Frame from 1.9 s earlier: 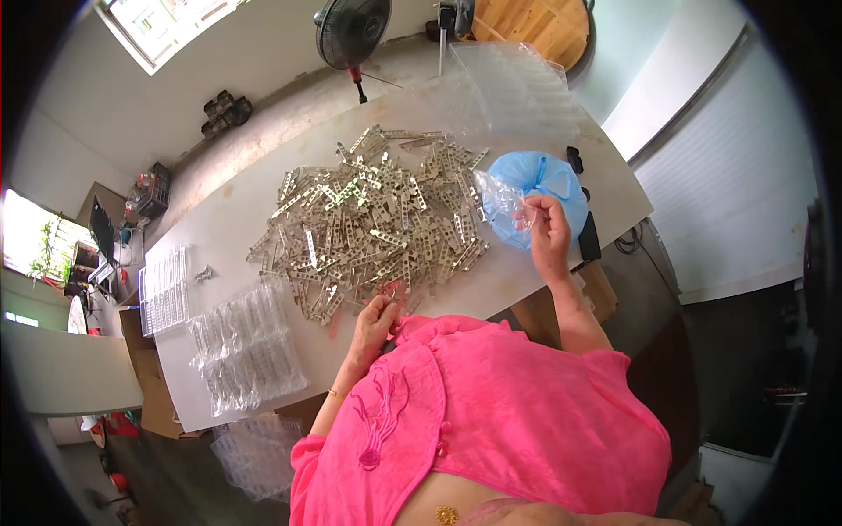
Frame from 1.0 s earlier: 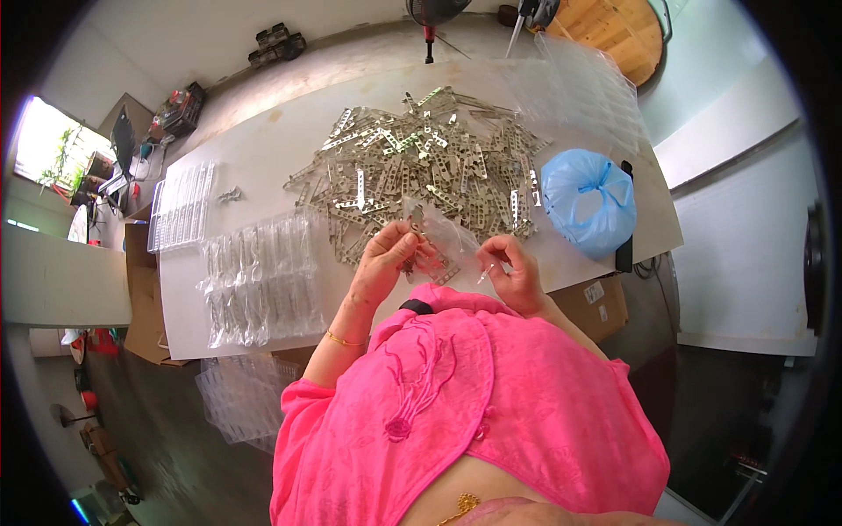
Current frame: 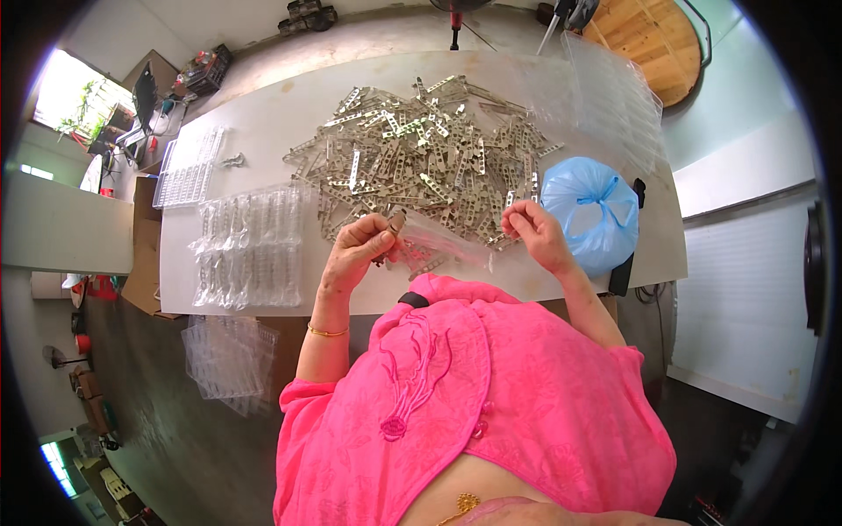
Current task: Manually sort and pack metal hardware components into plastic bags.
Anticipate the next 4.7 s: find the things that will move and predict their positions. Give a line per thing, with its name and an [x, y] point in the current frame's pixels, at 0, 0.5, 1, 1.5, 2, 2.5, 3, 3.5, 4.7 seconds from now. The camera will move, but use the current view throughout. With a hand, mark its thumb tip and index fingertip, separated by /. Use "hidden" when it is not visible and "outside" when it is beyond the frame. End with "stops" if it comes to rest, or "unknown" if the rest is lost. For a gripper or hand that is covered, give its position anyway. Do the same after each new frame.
small clear plastic bag: [445, 242] [418, 251] [442, 186] [426, 201] [430, 208] [425, 213] [386, 224] [366, 225] [432, 237]
stacked perforated metal strips: [392, 229] [377, 237] [349, 255] [384, 249] [404, 248] [410, 254] hidden hidden hidden
left hand: [390, 233]/[392, 238] [374, 242]/[376, 244] [358, 245]/[361, 252] [390, 257]/[393, 263] [413, 250]/[416, 244] [414, 264]/[418, 253] [385, 257]/[384, 241] [359, 263]/[366, 256] [422, 269]/[423, 257]
right hand: [510, 220]/[506, 218] [421, 230]/[424, 234] [467, 168]/[467, 172] [459, 174]/[460, 178] [449, 194]/[449, 195] [420, 245]/[420, 238] [380, 273]/[379, 257] [372, 263]/[374, 262] [432, 256]/[426, 251]

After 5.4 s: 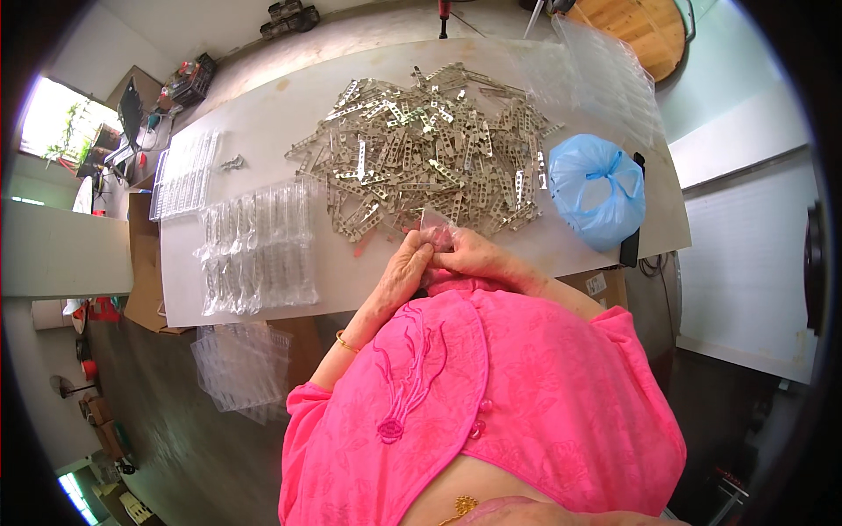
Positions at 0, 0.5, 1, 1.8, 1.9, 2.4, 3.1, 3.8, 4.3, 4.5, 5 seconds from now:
small clear plastic bag: [435, 230] [428, 233] [445, 222] [456, 222] [455, 223] [437, 233] [427, 234] [440, 228] [442, 224] [437, 226] [422, 235]
stacked perforated metal strips: hidden hidden [434, 229] [450, 229] [449, 228] [434, 234] [428, 235] [439, 227] [444, 225] [438, 227] [420, 238]
left hand: [432, 246]/[440, 241] [425, 249]/[426, 253] [405, 230]/[405, 230] [429, 226]/[428, 225] [431, 227]/[427, 225] [406, 228]/[407, 226] [398, 250]/[396, 253] [417, 240]/[411, 239] [404, 251]/[401, 252] [391, 252]/[383, 247] [400, 264]/[400, 264]
right hand: [426, 259]/[414, 247] [433, 243]/[433, 243] [478, 203]/[476, 206] [480, 205]/[478, 209] [477, 207]/[475, 212] [465, 215]/[463, 220] [462, 218]/[458, 223] [472, 212]/[469, 216] [480, 205]/[477, 210] [475, 206]/[472, 211] [446, 220]/[445, 224]

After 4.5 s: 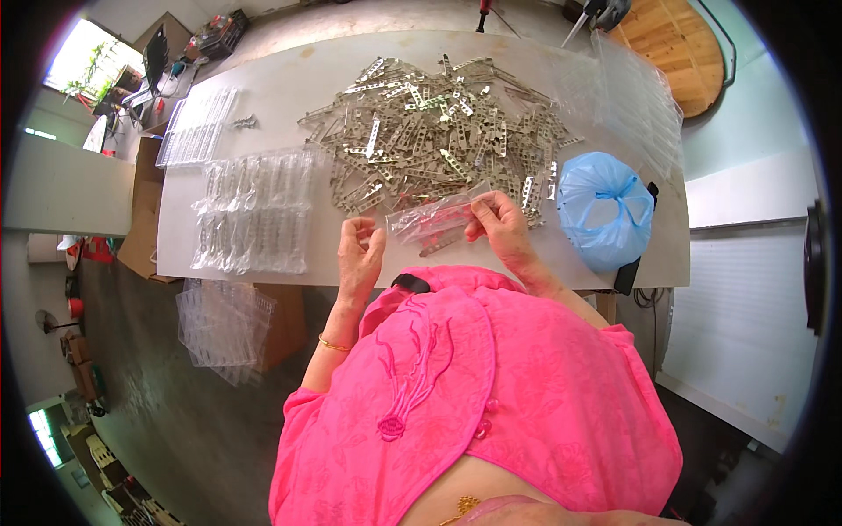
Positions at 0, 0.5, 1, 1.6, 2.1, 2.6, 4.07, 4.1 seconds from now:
small clear plastic bag: [435, 216] [419, 223] [417, 219] [436, 219] [436, 217] [280, 221] [273, 221] [273, 221]
stacked perforated metal strips: [437, 217] [416, 226] [414, 222] [436, 219] [434, 220] [279, 219] hidden hidden
left hand: [385, 234]/[378, 227] [392, 248]/[392, 248] [383, 244]/[387, 250] [405, 236]/[403, 225] [427, 245]/[423, 239] [281, 239]/[281, 240] stops
right hand: [478, 203]/[474, 207] [445, 211]/[444, 215] [426, 220]/[424, 220] [443, 221]/[440, 218] [436, 233]/[437, 230] [425, 232]/[425, 223] [452, 236]/[451, 231] [462, 236]/[461, 231]

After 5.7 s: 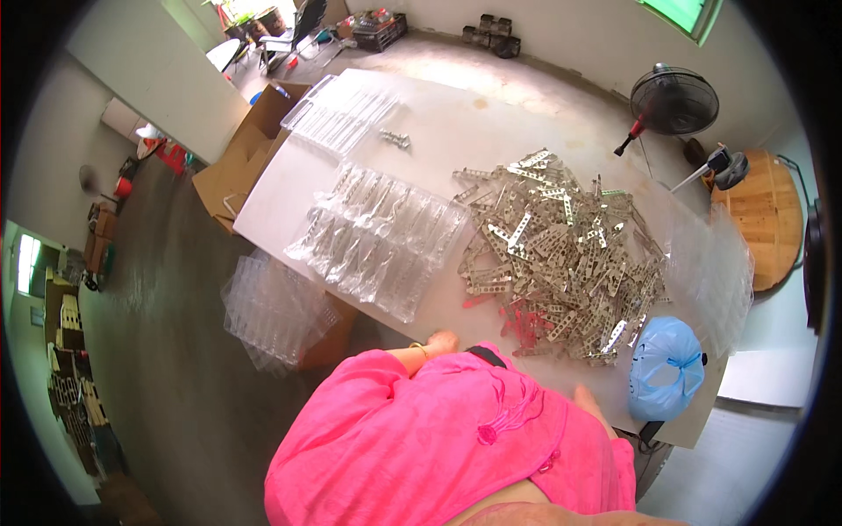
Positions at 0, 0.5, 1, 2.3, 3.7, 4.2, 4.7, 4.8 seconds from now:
left hand: [458, 357]/[453, 348] [457, 354]/[451, 344] [454, 353]/[447, 339] [449, 348]/[450, 340] [446, 331]/[441, 329] [441, 347]/[436, 342] stops
right hand: [565, 413]/[581, 396] [580, 395]/[594, 382] [605, 379]/[616, 366] unknown

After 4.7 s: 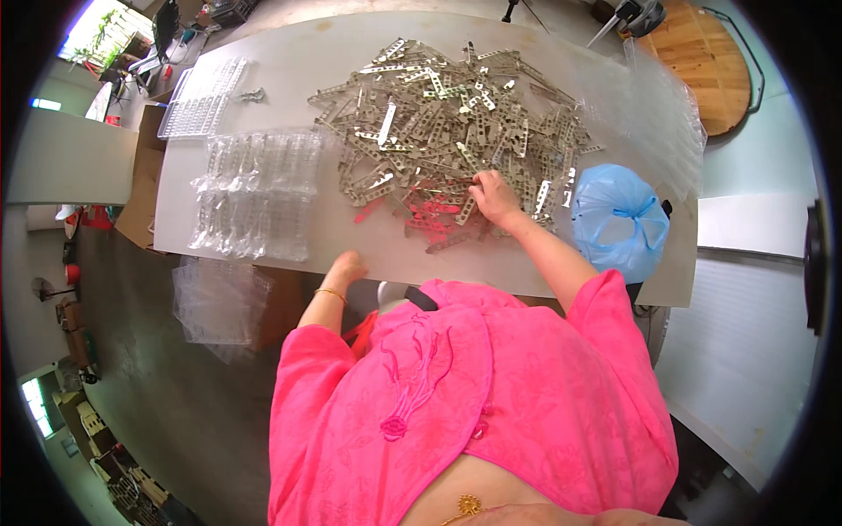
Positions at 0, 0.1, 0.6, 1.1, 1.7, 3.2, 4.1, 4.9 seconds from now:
perforated metal strip: hidden [465, 175] [463, 172] [432, 199] [458, 223] [427, 234] [366, 236] [442, 231]
perforated metal strip: hidden hidden hidden hidden hidden hidden [483, 157] [532, 222]
left hand: [366, 271]/[359, 267] [368, 273]/[361, 269] [376, 270]/[372, 265] [399, 192]/[403, 188] [418, 225]/[424, 227] [432, 236]/[434, 242] [372, 243]/[375, 248] [437, 230]/[440, 232]
right hand: [474, 192]/[481, 185] [462, 182]/[470, 172] [456, 173]/[463, 172] [466, 208]/[472, 212] [486, 225]/[485, 219] [498, 198]/[498, 197] [482, 165]/[485, 161] [526, 208]/[526, 211]

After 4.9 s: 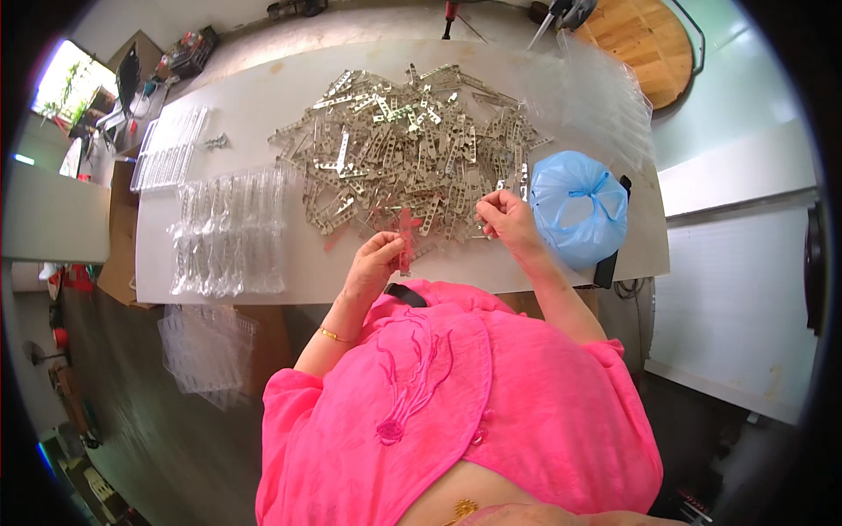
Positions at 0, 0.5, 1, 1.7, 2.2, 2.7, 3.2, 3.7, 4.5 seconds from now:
perforated metal strip: [405, 241] [400, 249] [368, 244] [398, 239] [414, 239] [373, 237] [359, 236] [392, 243] [404, 241]
perforated metal strip: [489, 217] [448, 242] [409, 239] [437, 232] [448, 227] [411, 231] [382, 239] [405, 241] [414, 240]
left hand: [401, 240]/[404, 241] [396, 249]/[400, 250] [364, 241]/[364, 242] [401, 236]/[394, 240] [420, 236]/[410, 238] [379, 234]/[373, 235] [355, 232]/[355, 233] [386, 238]/[386, 236] [398, 237]/[399, 236]
right hand: [481, 205]/[482, 207] [453, 227]/[453, 229] [411, 230]/[417, 231] [440, 222]/[441, 223] [455, 220]/[455, 224] [418, 225]/[418, 228] [390, 234]/[391, 236] [412, 240]/[413, 242] [422, 240]/[425, 242]

